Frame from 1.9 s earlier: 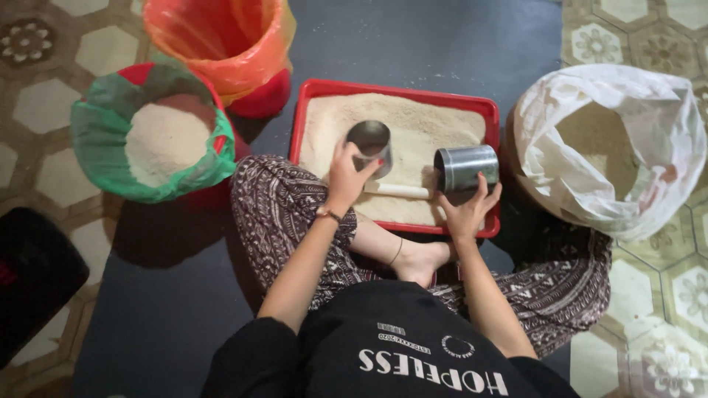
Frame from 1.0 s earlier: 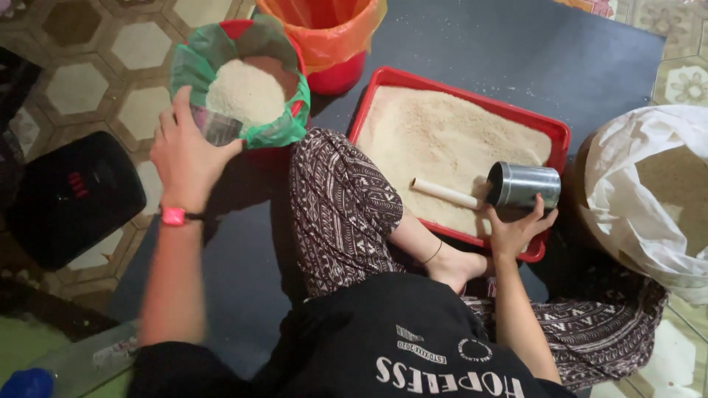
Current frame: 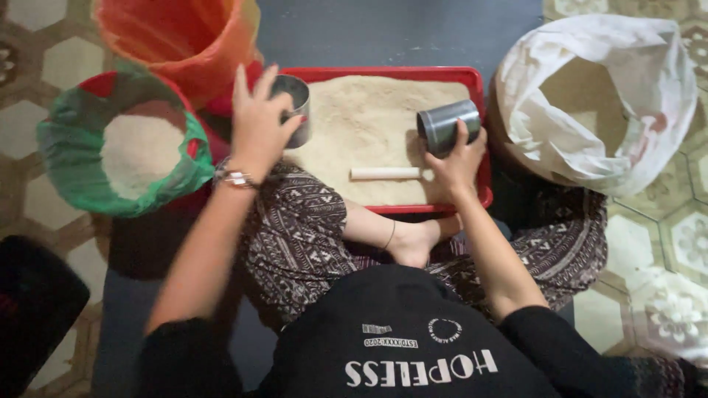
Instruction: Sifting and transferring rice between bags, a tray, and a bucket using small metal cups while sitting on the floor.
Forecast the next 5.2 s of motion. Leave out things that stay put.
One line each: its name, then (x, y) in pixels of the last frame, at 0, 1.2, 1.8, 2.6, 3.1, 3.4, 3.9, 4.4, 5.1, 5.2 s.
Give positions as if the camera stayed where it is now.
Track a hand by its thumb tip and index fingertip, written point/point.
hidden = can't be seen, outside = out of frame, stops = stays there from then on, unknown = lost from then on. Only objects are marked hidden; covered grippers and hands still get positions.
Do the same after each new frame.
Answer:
small steel measuring cup: (288, 109) (379, 136) (380, 141) (380, 141) (377, 140) (363, 132) (104, 207) (114, 168) (315, 118) (343, 118)
large ribbed metal can: (449, 126) (429, 90) (451, 137) (452, 144) (451, 143) (451, 142) (448, 144) (450, 145) (449, 133) (447, 128)
short white leveling pipe: (387, 174) (387, 174) (395, 175) (373, 132) (386, 175) stops
left hand: (300, 120)/(287, 119) (392, 155)/(387, 152) (394, 178)/(392, 167) (368, 146)/(362, 133) (372, 162)/(368, 149) (370, 151)/(355, 146) (142, 205)/(47, 222) (130, 197)/(89, 151) (330, 147)/(308, 94) (357, 138)/(329, 110)
right hand: (425, 152)/(459, 118) (403, 135)/(444, 87) (427, 164)/(462, 133) (426, 173)/(465, 146) (426, 173)/(466, 146) (424, 172)/(465, 146) (425, 176)/(463, 147) (427, 177)/(464, 147) (429, 162)/(462, 123) (429, 151)/(457, 113)

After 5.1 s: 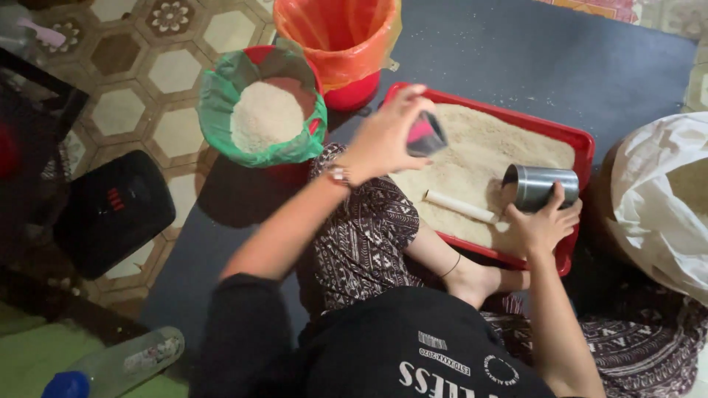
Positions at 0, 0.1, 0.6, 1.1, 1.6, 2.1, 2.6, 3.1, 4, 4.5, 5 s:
small steel measuring cup: (423, 133) (445, 140) (445, 163) (456, 155) (459, 165) (460, 164) (456, 166) (456, 166) (458, 162) (284, 162) (249, 134)
large ribbed metal can: (541, 188) (539, 182) (502, 171) (528, 154) (537, 132) (534, 148) (536, 180) (537, 175) (535, 176) stops
short white leveling pipe: (460, 207) (460, 207) (460, 207) (460, 207) (460, 207) (460, 207) (471, 210) (461, 139) (458, 208) stops
left hand: (428, 163)/(429, 110) (453, 163)/(437, 130) (460, 180)/(462, 174) (455, 175)/(463, 171) (465, 184)/(462, 182) (466, 188)/(474, 180) (464, 213)/(471, 202) (455, 147)/(456, 134) (470, 185)/(457, 138) (307, 175)/(242, 145) (255, 161)/(246, 102)
right hand: (509, 209)/(559, 182) (512, 199)/(556, 170) (475, 189)/(512, 160) (521, 164)/(567, 145) (506, 166)/(548, 125) (507, 173)/(543, 138) (504, 189)/(543, 167) (504, 185)/(545, 162) (502, 189)/(544, 164) (502, 193)/(540, 165) (503, 195)/(542, 165)

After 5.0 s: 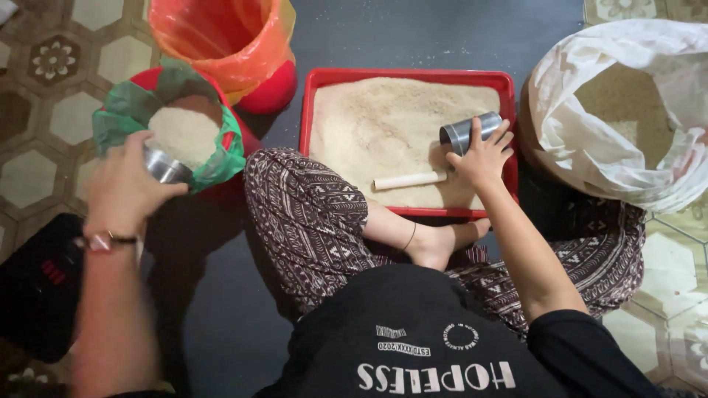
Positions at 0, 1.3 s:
small steel measuring cup: (164, 168) (398, 144)
large ribbed metal can: (471, 133) (451, 134)
left hand: (180, 194)/(148, 135) (400, 144)/(398, 143)
right hand: (449, 155)/(477, 116) (435, 154)/(465, 118)

